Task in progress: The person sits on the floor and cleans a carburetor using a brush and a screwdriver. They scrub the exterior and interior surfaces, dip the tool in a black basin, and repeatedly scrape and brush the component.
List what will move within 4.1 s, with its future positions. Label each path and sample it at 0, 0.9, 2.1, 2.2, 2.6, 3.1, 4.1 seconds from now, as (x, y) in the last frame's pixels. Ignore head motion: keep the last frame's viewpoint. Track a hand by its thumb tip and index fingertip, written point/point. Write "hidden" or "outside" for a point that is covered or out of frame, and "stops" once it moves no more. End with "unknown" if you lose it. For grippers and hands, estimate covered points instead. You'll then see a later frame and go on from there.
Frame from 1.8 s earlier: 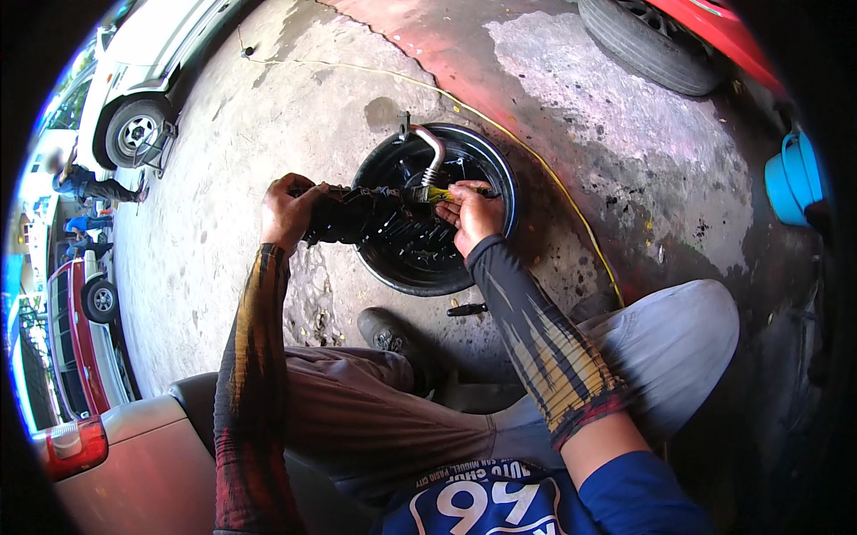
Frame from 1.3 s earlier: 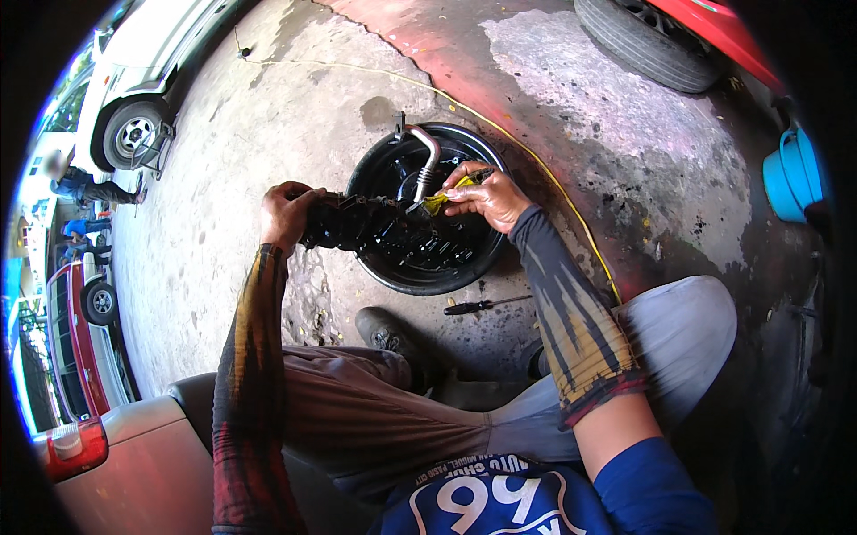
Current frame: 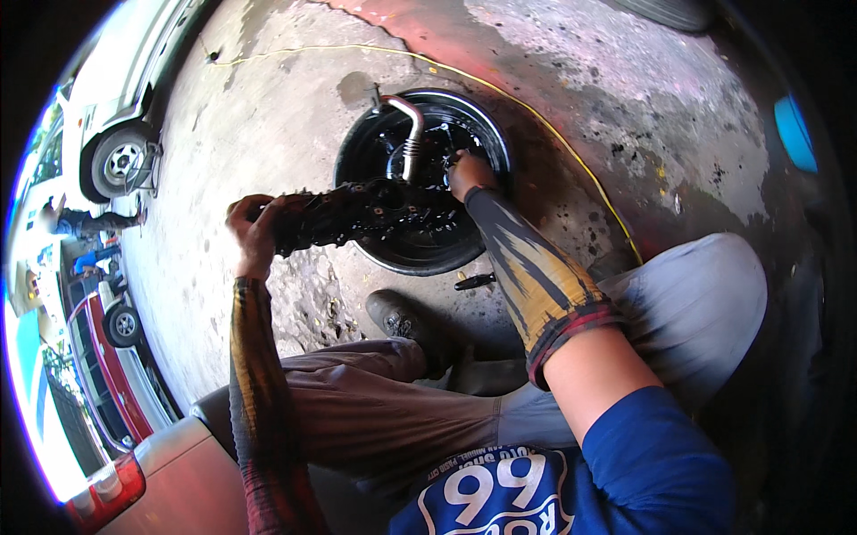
black greasy engine part: (351, 214) (344, 206) (356, 199) (355, 197) (363, 178) (367, 175) (355, 184)
yellow-handled paintbrush: (453, 162) (427, 148) (466, 130) (442, 113) (433, 103) (395, 102) (431, 105)
left hand: (279, 202)/(273, 205) (294, 173)/(288, 177) (322, 172)/(294, 167) (326, 154)/(299, 154) (319, 129)/(320, 138) (293, 113)/(314, 124) (297, 130)/(308, 126)
right hand: (456, 163)/(455, 161) (405, 168)/(402, 165) (453, 139)/(463, 143) (430, 118)/(432, 130) (407, 126)/(413, 123) (362, 116)/(368, 118) (403, 112)/(408, 115)

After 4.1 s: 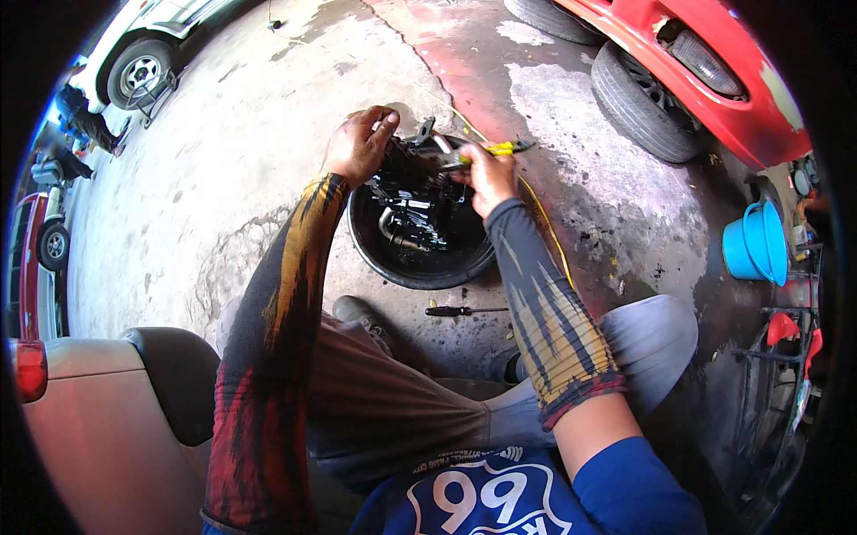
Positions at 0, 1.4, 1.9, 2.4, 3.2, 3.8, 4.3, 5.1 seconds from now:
black greasy engine part: (408, 181) (408, 177) (406, 187) (415, 196) (403, 193) (394, 202) (407, 194) (424, 198)
yellow-handled paintbrush: (487, 151) (465, 103) (456, 108) (498, 168) (477, 168) (475, 194) (460, 224) (473, 217)
left hand: (397, 114)/(392, 118) (361, 103)/(387, 116) (379, 115)/(383, 120) (413, 145)/(383, 132) (388, 170)/(376, 143) (374, 164)/(349, 141) (387, 168)/(365, 138) (415, 181)/(395, 145)
right hand: (465, 146)/(468, 150) (426, 103)/(426, 110) (427, 103)/(429, 123) (476, 165)/(479, 166) (464, 173)/(457, 172) (458, 193)/(460, 187) (466, 223)/(464, 221) (463, 233)/(472, 224)

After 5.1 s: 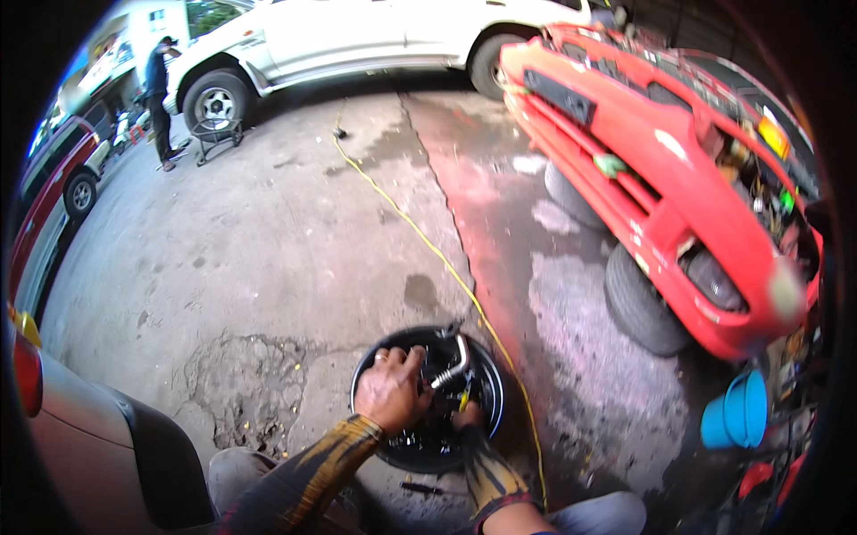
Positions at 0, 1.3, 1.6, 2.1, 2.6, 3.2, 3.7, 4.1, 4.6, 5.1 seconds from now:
left hand: (428, 387)/(419, 349) (427, 378)/(420, 336) (428, 378)/(421, 336) (427, 379)/(421, 336) (429, 378)/(424, 338) (428, 379)/(422, 339) (413, 372)/(401, 333) (415, 366)/(403, 332) (416, 373)/(411, 336) (418, 371)/(411, 335)
right hand: (451, 411)/(462, 405) (455, 417)/(463, 410) (458, 418)/(464, 412) (459, 414)/(469, 409) (463, 406)/(468, 400) (462, 397)/(468, 396) (451, 409)/(457, 400) (450, 385)/(451, 387) (444, 386)/(447, 384) (444, 392)/(445, 390)

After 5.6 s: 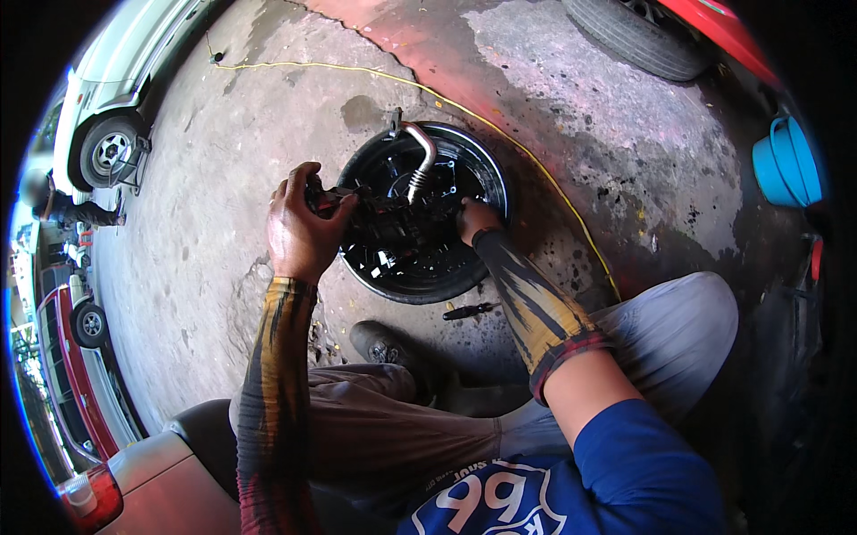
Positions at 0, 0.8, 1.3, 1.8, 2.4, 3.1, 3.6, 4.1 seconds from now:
yellow-handled paintbrush: (462, 206) (467, 178) (469, 173) (469, 177) (458, 167) (427, 152) (417, 148) (406, 142)
right hand: (457, 211)/(465, 209) (452, 187)/(459, 190) (449, 181)/(458, 186) (445, 183)/(458, 191) (440, 181)/(454, 181) (411, 169)/(421, 160) (396, 171)/(410, 157) (389, 164)/(403, 162)

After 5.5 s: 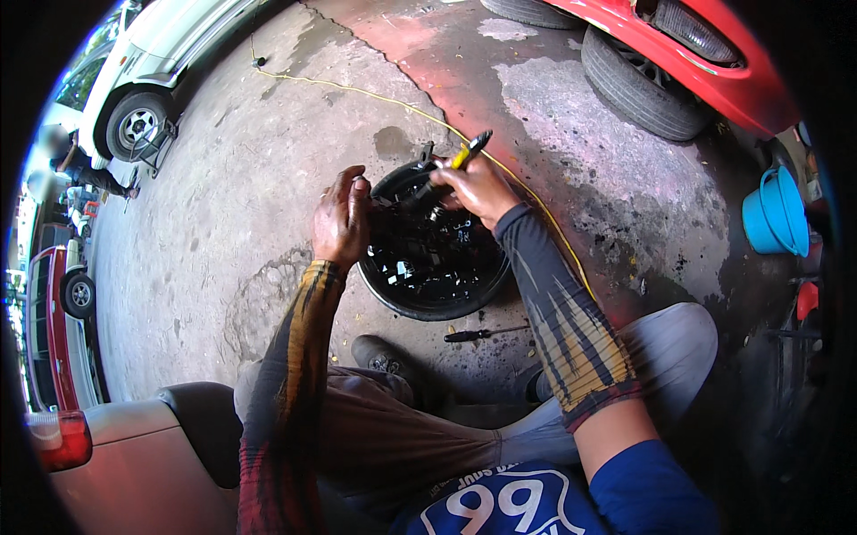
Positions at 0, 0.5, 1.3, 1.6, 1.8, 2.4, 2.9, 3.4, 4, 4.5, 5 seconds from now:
black greasy engine part: (408, 230) (408, 226) (404, 227) (398, 230) (398, 236) (391, 215) (388, 226) stops
yellow-handled paintbrush: (455, 163) (434, 155) (426, 162) (484, 219) (479, 213) (457, 189) (487, 249) (479, 243) (451, 263) (430, 262) (431, 262)
left hand: (361, 179)/(360, 171) (368, 181)/(368, 171) (354, 179)/(354, 170) (347, 179)/(345, 173) (350, 177)/(344, 173) (356, 146)/(339, 163) (319, 159)/(310, 186) (309, 155)/(297, 188) (327, 161)/(298, 179) (330, 156)/(314, 183) (331, 158)/(311, 180)
right hand: (434, 177)/(438, 184) (407, 171)/(413, 175) (402, 178)/(416, 187) (472, 226)/(478, 223) (471, 254)/(473, 242) (439, 191)/(439, 193) (484, 251)/(487, 238) (472, 255)/(470, 249) (444, 267)/(442, 257) (427, 274)/(431, 257) (438, 277)/(434, 262)

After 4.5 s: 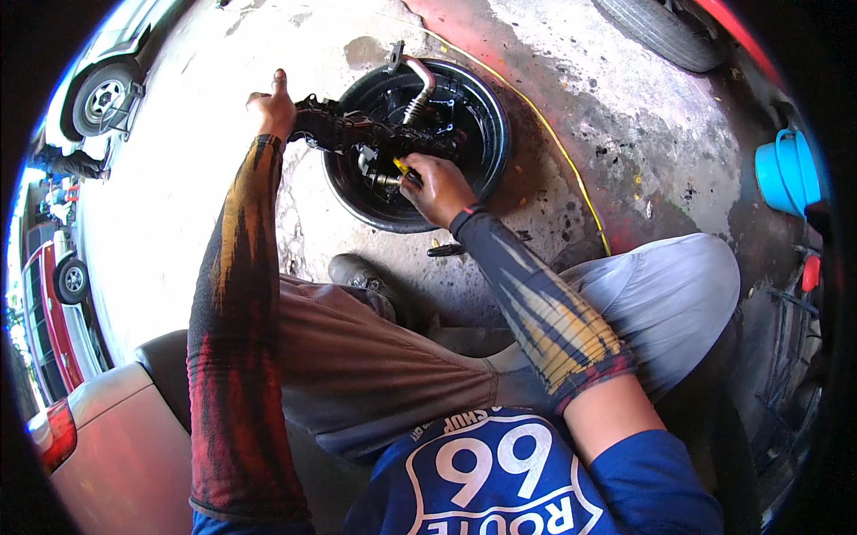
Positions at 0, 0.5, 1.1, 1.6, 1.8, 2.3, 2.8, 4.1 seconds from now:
yellow-handled paintbrush: (403, 167) (405, 167) (402, 159) (396, 163) (399, 170) (436, 149) (476, 128) (421, 179)
left hand: (287, 69)/(274, 100) (289, 72)/(271, 99) (296, 73)/(267, 98) (294, 74)/(264, 99) (290, 80)/(260, 105) (288, 75)/(259, 101) (277, 72)/(255, 103) (337, 54)/(292, 81)
right hand: (400, 181)/(404, 162) (412, 183)/(408, 167) (400, 177)/(399, 158) (397, 178)/(391, 158) (402, 184)/(395, 165) (398, 180)/(396, 165) (487, 121)/(489, 133) (426, 198)/(419, 169)

